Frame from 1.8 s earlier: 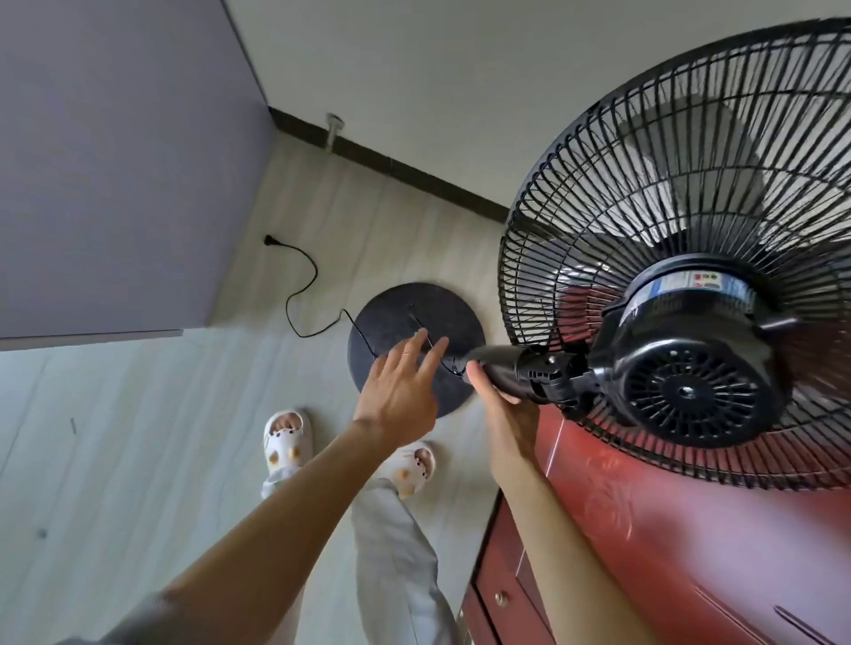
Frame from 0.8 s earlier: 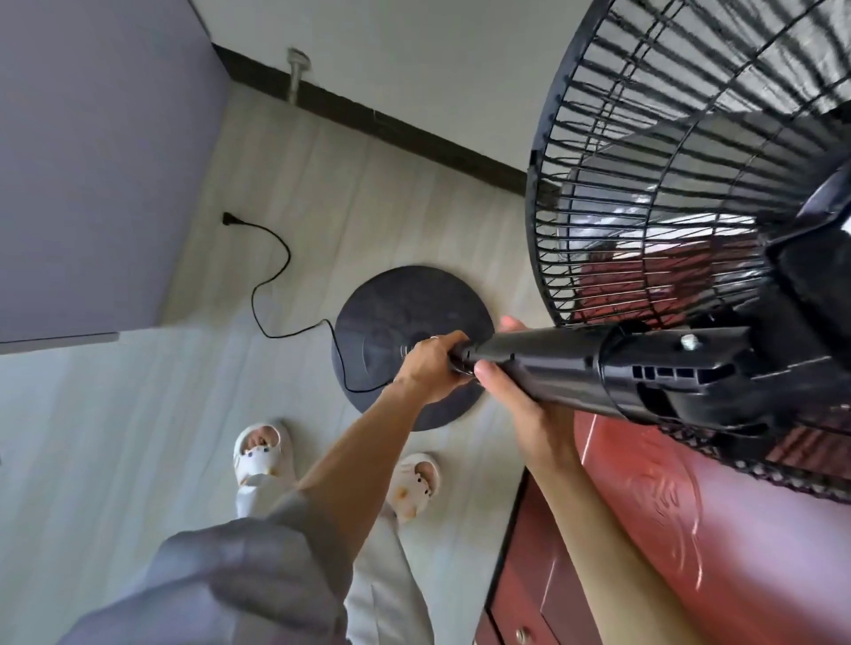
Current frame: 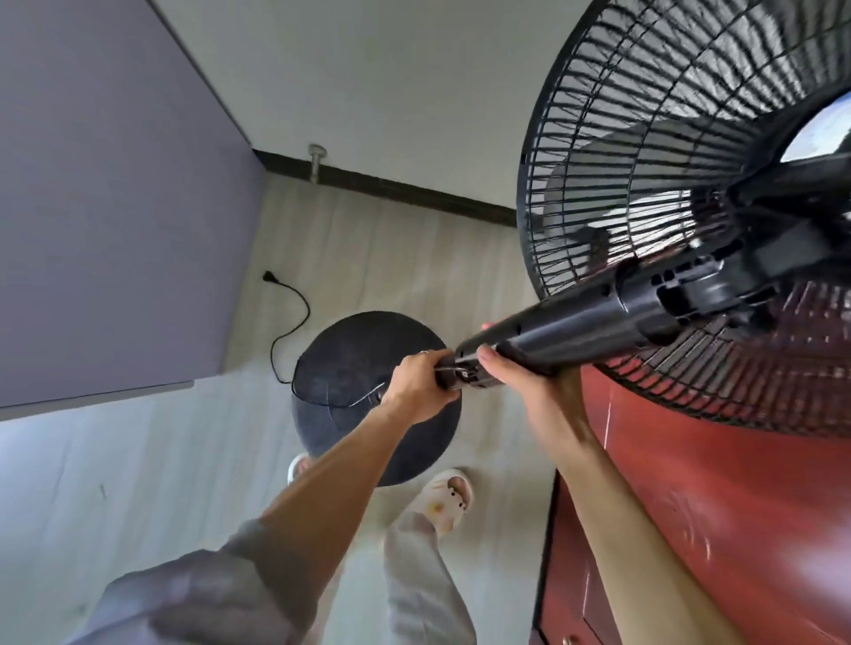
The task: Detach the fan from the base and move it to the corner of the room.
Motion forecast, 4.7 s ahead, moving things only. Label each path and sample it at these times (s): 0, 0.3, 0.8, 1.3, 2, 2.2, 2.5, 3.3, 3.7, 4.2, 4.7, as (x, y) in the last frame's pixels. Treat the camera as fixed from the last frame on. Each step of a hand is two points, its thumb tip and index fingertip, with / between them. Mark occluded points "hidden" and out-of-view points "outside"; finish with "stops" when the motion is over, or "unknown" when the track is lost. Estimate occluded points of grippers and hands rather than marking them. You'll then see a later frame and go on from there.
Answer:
black pedestal fan: (545, 335) (567, 324) (592, 353) outside hidden hidden hidden hidden hidden hidden hidden
left hand: (455, 390)/(457, 373) (421, 398)/(431, 379) (332, 473)/(374, 450) outside outside outside outside unknown
right hand: (480, 349)/(483, 338) (490, 343)/(487, 316) (532, 350)/(505, 341) outside/(652, 588) unknown

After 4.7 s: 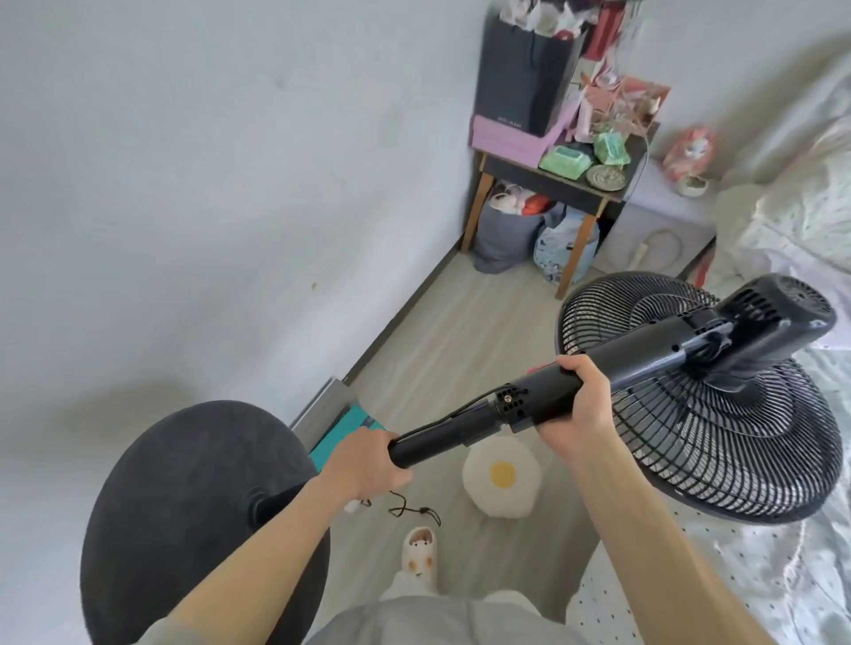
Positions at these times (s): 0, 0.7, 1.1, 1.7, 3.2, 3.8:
black pedestal fan: (548, 391) (576, 250) (562, 205) (559, 122) (540, 130) (497, 202)
left hand: (411, 473)/(408, 454) (476, 329)/(470, 323) (490, 283)/(480, 283) (495, 201)/(487, 198) (408, 227)/(402, 234) (397, 286)/(402, 288)
right hand: (548, 363)/(539, 369) (583, 222)/(575, 229) (563, 175)/(558, 184) (559, 96)/(555, 98) (517, 142)/(519, 131) (484, 212)/(496, 206)

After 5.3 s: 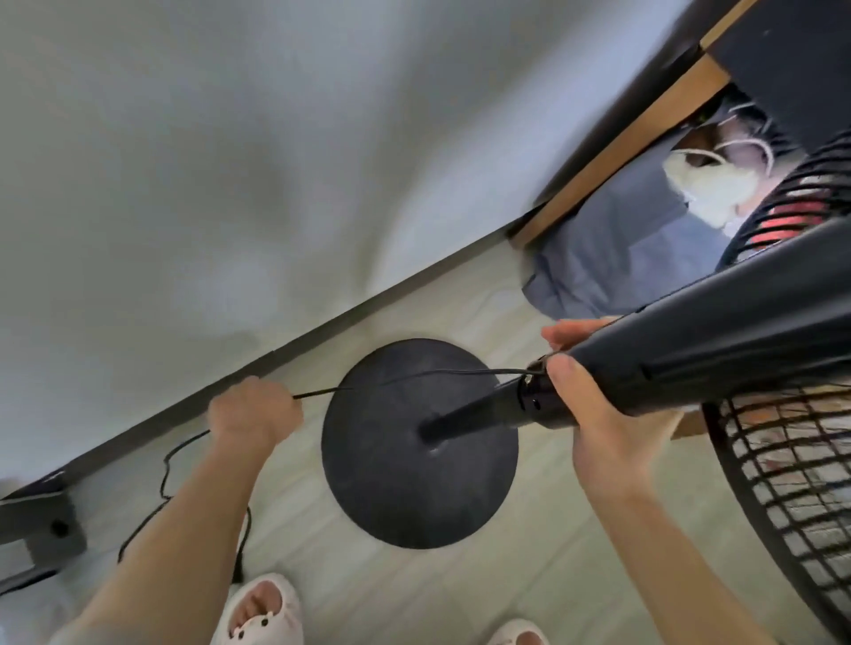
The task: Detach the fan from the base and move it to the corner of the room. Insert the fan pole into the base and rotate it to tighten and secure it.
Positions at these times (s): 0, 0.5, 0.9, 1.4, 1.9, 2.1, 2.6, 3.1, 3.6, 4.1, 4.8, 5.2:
black pedestal fan: (612, 366) (612, 312) (606, 358) (601, 366) (572, 339) (566, 326) (544, 302) (532, 286) (536, 291) (552, 285) (555, 300) (556, 297)
left hand: (286, 394)/(272, 405) (326, 391)/(322, 377) (337, 440)/(322, 424) (506, 474)/(490, 409) (503, 433)/(492, 390) (495, 421)/(487, 378) (480, 397)/(472, 359) (469, 381)/(459, 344) (459, 394)/(449, 356) (448, 391)/(446, 387) (453, 392)/(460, 384) (452, 393)/(459, 383)
right hand: (553, 357)/(570, 329) (543, 404)/(556, 365) (542, 450)/(574, 387) (577, 462)/(606, 407) (537, 425)/(569, 356) (530, 419)/(560, 357) (504, 381)/(534, 331) (480, 357)/(510, 310) (481, 358)/(519, 316) (441, 345)/(448, 354) (446, 366)/(452, 354) (446, 349)/(453, 353)

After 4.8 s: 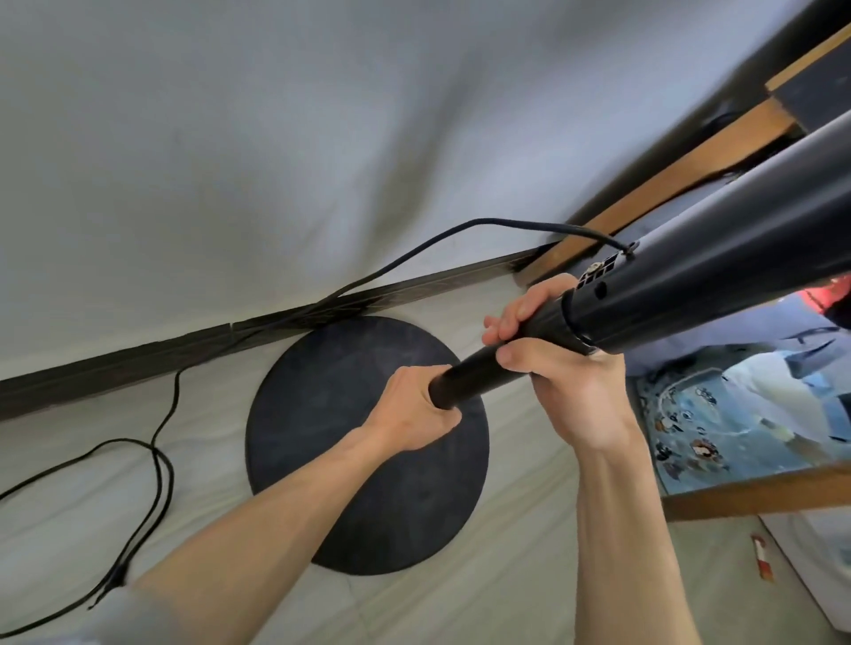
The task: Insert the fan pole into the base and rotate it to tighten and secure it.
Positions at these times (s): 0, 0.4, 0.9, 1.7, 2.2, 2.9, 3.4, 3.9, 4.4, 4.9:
black pedestal fan: (645, 286) (644, 284) (638, 275) (627, 271) (641, 269) (654, 276) (638, 265) (637, 264) (640, 264) (643, 260)
left hand: (459, 412)/(475, 399) (457, 413)/(472, 399) (458, 409)/(463, 398) (455, 408)/(464, 389) (475, 402)/(475, 399) (480, 403)/(493, 399) (483, 401)/(497, 389) (483, 401)/(492, 390) stops
right hand: (493, 349)/(518, 322) (494, 326)/(518, 322) (493, 294)/(508, 306) (477, 325)/(504, 319) (500, 342)/(529, 317) (490, 336)/(522, 306) (491, 340)/(515, 310) (496, 327)/(510, 303) (513, 323)/(545, 305) (519, 320)/(561, 293)

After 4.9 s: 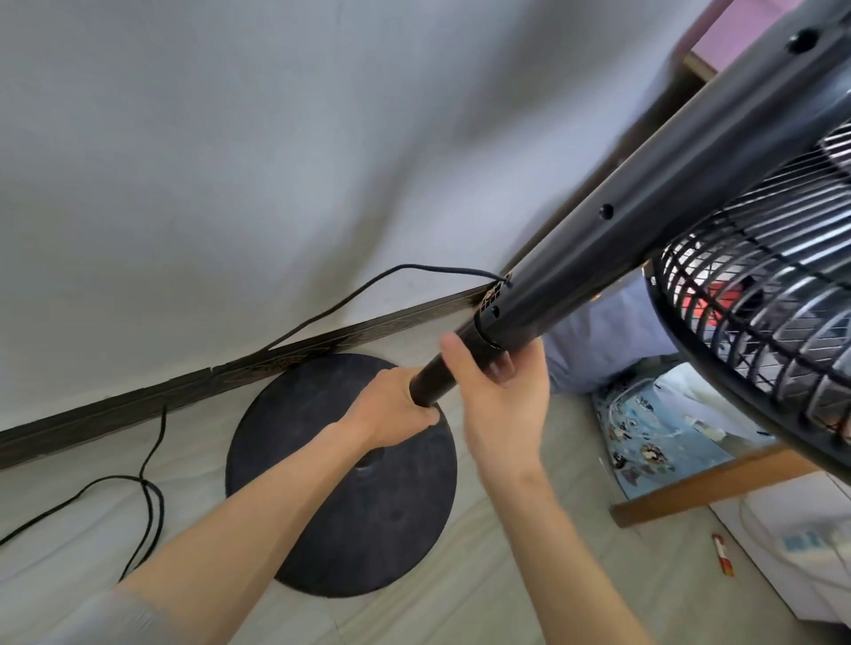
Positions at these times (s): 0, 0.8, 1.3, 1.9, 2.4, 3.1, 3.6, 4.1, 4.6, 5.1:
right hand: (441, 344)/(474, 322) (427, 334)/(460, 314) (429, 335)/(457, 315) (430, 338)/(449, 325) (428, 339)/(448, 322) (427, 346)/(445, 322) (424, 334)/(457, 320) (449, 338)/(488, 331) (447, 337)/(475, 328) (444, 352)/(467, 325)

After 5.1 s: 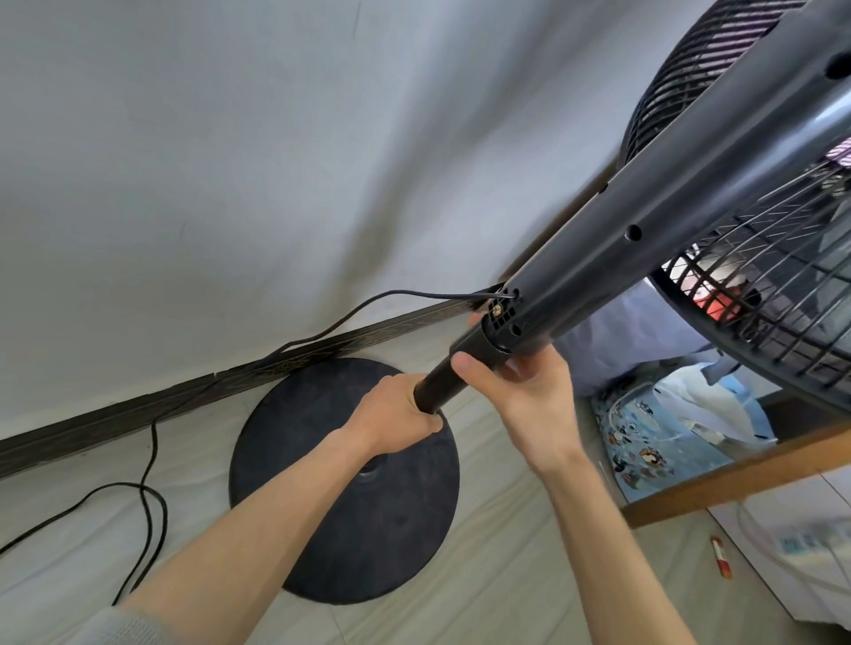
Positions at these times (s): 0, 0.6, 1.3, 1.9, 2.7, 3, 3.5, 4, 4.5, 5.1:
black pedestal fan: (556, 290) (557, 291) (556, 292) (557, 288) (579, 281) (578, 282) (586, 265) (605, 254) (581, 277) (683, 202)
left hand: (441, 424)/(449, 411) (441, 423)/(445, 413) (442, 424)/(438, 415) (441, 426)/(436, 415) (503, 377)/(502, 323) (505, 377)/(496, 324) (504, 370)/(485, 322) (507, 377)/(479, 330) (508, 374)/(492, 309) (511, 380)/(478, 343)
right hand: (453, 359)/(476, 333) (459, 351)/(491, 325) (465, 355)/(507, 323) (463, 346)/(507, 322) (545, 321)/(552, 285) (523, 307)/(533, 279) (498, 260)/(533, 259) (539, 261)/(557, 239) (469, 312)/(474, 316) (545, 247)/(567, 252)

